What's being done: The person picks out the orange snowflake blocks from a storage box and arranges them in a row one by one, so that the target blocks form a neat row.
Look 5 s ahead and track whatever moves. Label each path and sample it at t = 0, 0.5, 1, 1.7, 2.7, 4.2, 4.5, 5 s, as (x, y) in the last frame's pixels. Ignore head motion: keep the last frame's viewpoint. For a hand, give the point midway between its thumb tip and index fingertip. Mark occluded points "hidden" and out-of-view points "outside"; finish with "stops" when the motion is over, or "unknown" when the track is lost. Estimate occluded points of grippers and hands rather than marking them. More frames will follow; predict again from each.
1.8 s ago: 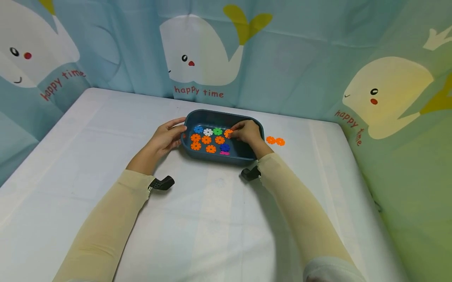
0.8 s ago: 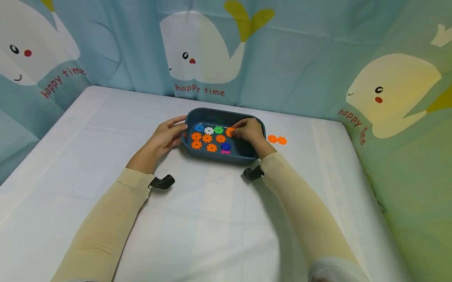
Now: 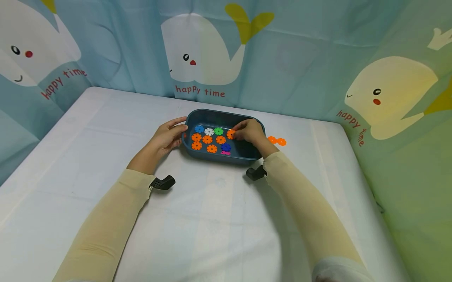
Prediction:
orange snowflake block: (231, 135) (231, 134) (233, 133) (237, 133) (249, 129) (262, 129) (265, 128) (271, 129)
right hand: (242, 133) (242, 133) (244, 131) (249, 132) (260, 127) (273, 127) (276, 127) (282, 127)

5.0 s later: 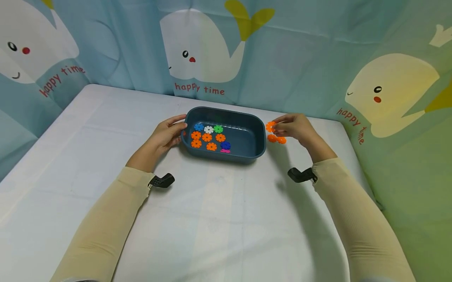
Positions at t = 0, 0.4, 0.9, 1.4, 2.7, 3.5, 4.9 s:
orange snowflake block: (271, 127) (275, 130) (280, 131) (286, 133) (292, 140) (292, 142) hidden
right hand: (282, 125) (286, 127) (291, 129) (297, 131) (304, 138) (303, 139) (251, 121)

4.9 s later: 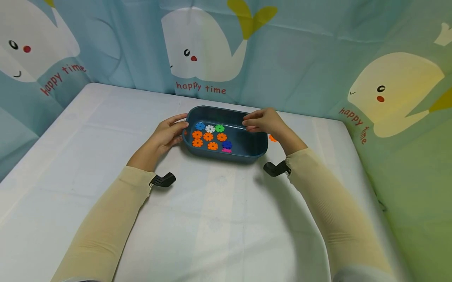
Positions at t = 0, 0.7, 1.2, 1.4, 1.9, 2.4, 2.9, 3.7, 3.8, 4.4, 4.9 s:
right hand: (252, 121) (234, 130) (232, 133) (231, 134) (230, 136) (231, 136) (231, 136) (233, 133) (233, 133) (236, 133) (240, 133)

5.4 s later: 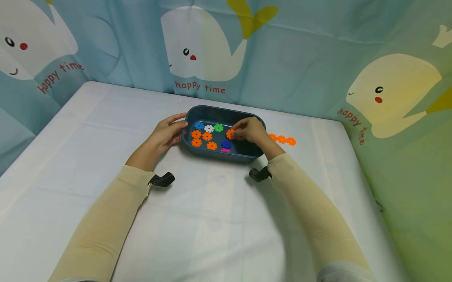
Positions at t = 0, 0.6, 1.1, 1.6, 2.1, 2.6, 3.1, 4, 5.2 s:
orange snowflake block: (231, 135) (233, 133) (239, 132) (249, 131) (256, 131) (265, 132) (273, 133) (285, 135) (302, 140)
right hand: (241, 133) (244, 132) (251, 130) (260, 129) (268, 129) (275, 129) (283, 130) (296, 132) (313, 139)

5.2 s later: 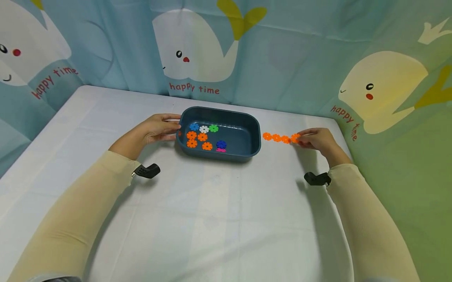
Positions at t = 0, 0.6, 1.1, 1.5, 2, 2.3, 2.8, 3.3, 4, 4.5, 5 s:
right hand: (306, 137) (308, 140) (307, 139) (306, 138) (291, 126) (274, 121) (238, 130) (221, 140) (216, 142) stops

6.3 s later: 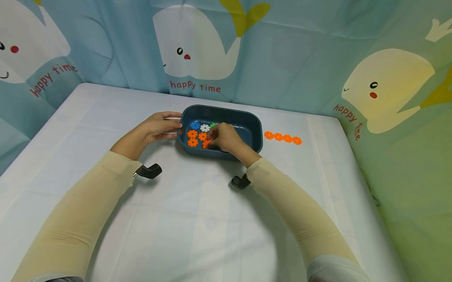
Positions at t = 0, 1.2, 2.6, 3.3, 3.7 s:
orange snowflake block: (208, 143) (212, 142) (228, 138) (239, 136) (244, 137)
right hand: (216, 143) (222, 140) (238, 136) (249, 135) (255, 135)

